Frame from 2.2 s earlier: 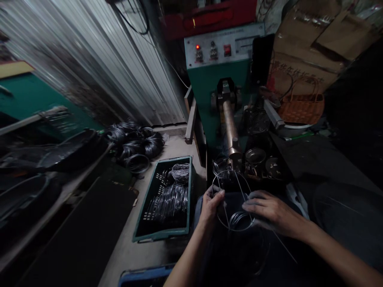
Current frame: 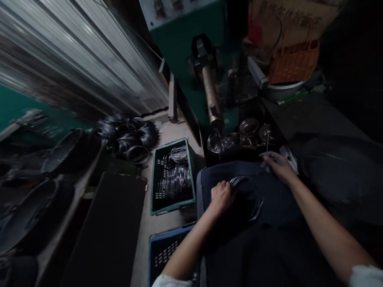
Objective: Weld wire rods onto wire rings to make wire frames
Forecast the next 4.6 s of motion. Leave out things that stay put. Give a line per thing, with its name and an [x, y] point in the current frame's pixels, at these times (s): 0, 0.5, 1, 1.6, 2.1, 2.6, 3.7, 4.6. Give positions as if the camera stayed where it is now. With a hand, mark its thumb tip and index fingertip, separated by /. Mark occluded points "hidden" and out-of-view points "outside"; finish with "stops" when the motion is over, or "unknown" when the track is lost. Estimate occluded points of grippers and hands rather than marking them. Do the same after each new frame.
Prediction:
wire ring with cross rods: hidden hidden hidden [245, 197] [241, 183] [245, 174] [239, 157] [223, 131]
straight wire rod: [267, 151] [274, 162] [264, 157] [261, 155] [235, 189] [235, 177] [230, 162] [216, 135]
left hand: [227, 185]/[226, 186] [229, 194]/[230, 191] [238, 188]/[239, 190] [231, 199]/[230, 187] [225, 181]/[225, 173] unknown
right hand: [265, 157]/[261, 156] [274, 167]/[270, 162] [265, 165]/[264, 160] [261, 167]/[259, 165] [246, 215]/[233, 195] [245, 197]/[232, 181] [243, 182]/[226, 168] [230, 149]/[228, 145]

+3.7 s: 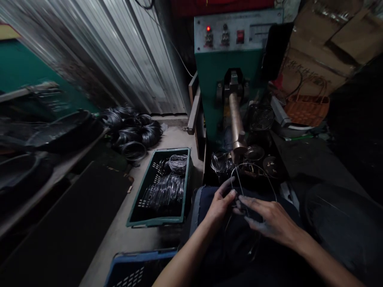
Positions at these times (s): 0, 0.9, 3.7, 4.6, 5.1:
wire ring with cross rods: [254, 190] [240, 157] [241, 205] [237, 209] [237, 205]
straight wire rod: [242, 193] [232, 159] [232, 203] [227, 207] [228, 204]
bunch of straight wire rods: hidden hidden [330, 219] [285, 254] [280, 247]
left hand: [236, 191]/[233, 178] [229, 159]/[225, 153] [235, 193]/[230, 198] [229, 197]/[225, 202] [230, 194]/[226, 200]
right hand: [253, 220]/[239, 199] [244, 178]/[242, 173] [325, 222]/[321, 217] [262, 242]/[250, 220] [257, 234]/[248, 217]

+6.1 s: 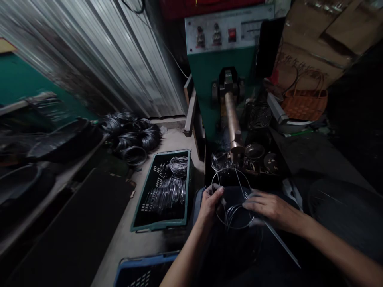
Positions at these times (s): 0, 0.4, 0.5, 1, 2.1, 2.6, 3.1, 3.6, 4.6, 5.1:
wire ring with cross rods: [232, 198] [231, 192] [230, 191] [224, 158] [215, 163] hidden hidden hidden hidden hidden
bunch of straight wire rods: [274, 232] [272, 224] [270, 222] [259, 147] [285, 191] [278, 186] [281, 190] [285, 190] [271, 252] [269, 251]
left hand: [222, 188]/[221, 194] [222, 183]/[220, 188] [222, 183]/[221, 188] [218, 152]/[214, 156] [211, 156]/[207, 159] [230, 218]/[229, 216] [233, 222]/[233, 219] [236, 215]/[237, 215] [240, 207]/[237, 195] [240, 204]/[239, 190]
right hand: [252, 223]/[243, 207] [251, 215]/[242, 201] [250, 214]/[241, 201] [242, 155]/[241, 159] [275, 198]/[271, 196] [275, 200]/[276, 198] [277, 202]/[280, 203] [279, 202]/[282, 205] [259, 250]/[250, 224] [255, 239]/[244, 222]

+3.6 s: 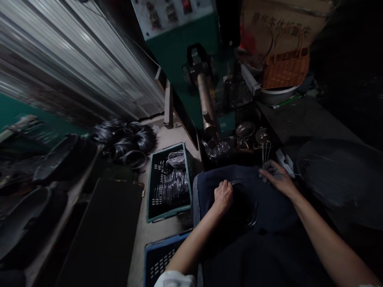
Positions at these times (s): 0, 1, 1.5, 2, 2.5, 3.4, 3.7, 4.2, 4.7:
wire ring with cross rods: hidden [240, 182] [239, 178] [237, 173] [233, 161] [211, 127] [209, 126] [215, 179] [215, 183]
bunch of straight wire rods: [265, 159] [251, 211] [249, 211] [247, 206] [245, 195] [234, 151] [232, 151] [241, 168] [262, 185]
left hand: [228, 190]/[230, 190] [224, 182]/[224, 172] [223, 178]/[223, 168] unknown
right hand: [260, 170]/[265, 172] [243, 212]/[232, 193] [238, 204]/[228, 193] [238, 198]/[225, 189] [235, 187]/[222, 178] [219, 144]/[217, 144] [218, 145]/[217, 146] [238, 182]/[240, 174] [242, 186]/[240, 184]

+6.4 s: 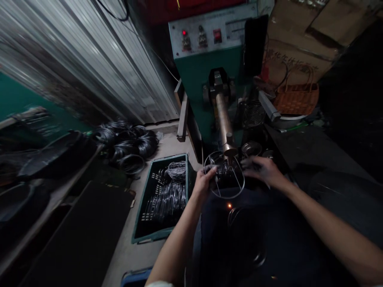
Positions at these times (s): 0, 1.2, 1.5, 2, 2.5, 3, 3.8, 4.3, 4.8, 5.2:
wire ring with cross rods: [224, 175] [205, 174] hidden hidden hidden hidden hidden hidden hidden hidden
wire ring with cross rods: hidden hidden hidden [250, 240] [271, 253] [260, 206] [251, 197] [250, 191] [243, 177] [229, 152]
bunch of straight wire rods: [261, 170] [280, 188] [279, 186] [286, 197] [297, 215] [262, 228] [254, 217] [253, 212] [255, 208] [247, 172]
left hand: [218, 170]/[218, 171] [200, 165]/[195, 164] [234, 218]/[231, 218] [239, 251]/[243, 232] [246, 242]/[247, 225] [242, 209]/[239, 195] [234, 202]/[232, 189] [232, 198]/[229, 185] [229, 186]/[226, 175] [218, 155]/[214, 150]
right hand: [245, 182]/[240, 170] [278, 197]/[272, 194] [280, 196]/[275, 194] [285, 202]/[286, 197] [300, 242]/[293, 217] [258, 238]/[245, 217] [253, 227]/[238, 209] [253, 223]/[236, 206] [247, 208]/[237, 194] [237, 169]/[236, 169]

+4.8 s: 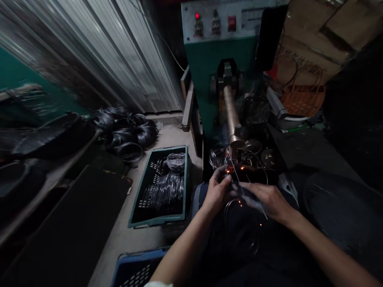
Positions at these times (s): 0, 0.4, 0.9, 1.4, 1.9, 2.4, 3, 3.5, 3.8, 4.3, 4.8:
wire ring with cross rods: [246, 170] [233, 145] [235, 147] [235, 200] [237, 209] [235, 203] [232, 190] [230, 185] [223, 155] [218, 147] [214, 160]
bunch of straight wire rods: [256, 199] [250, 165] [251, 171] [292, 193] [248, 210] [246, 202] [241, 189] [240, 185] hidden hidden hidden
left hand: [232, 177]/[228, 167] [222, 147]/[218, 142] [224, 149]/[220, 145] [229, 189]/[226, 194] [227, 194]/[225, 200] [225, 188]/[223, 195] [222, 177]/[220, 183] [221, 173]/[219, 178] [217, 148]/[214, 152] [212, 139]/[211, 144] [207, 150]/[206, 155]
right hand: [247, 199]/[239, 185] [240, 162]/[239, 162] [239, 169]/[238, 171] [288, 197]/[284, 187] [258, 242]/[244, 207] [254, 231]/[243, 202] [249, 215]/[238, 189] [248, 208]/[237, 186] [244, 155]/[241, 147] [233, 143]/[233, 142] [265, 177]/[263, 174]

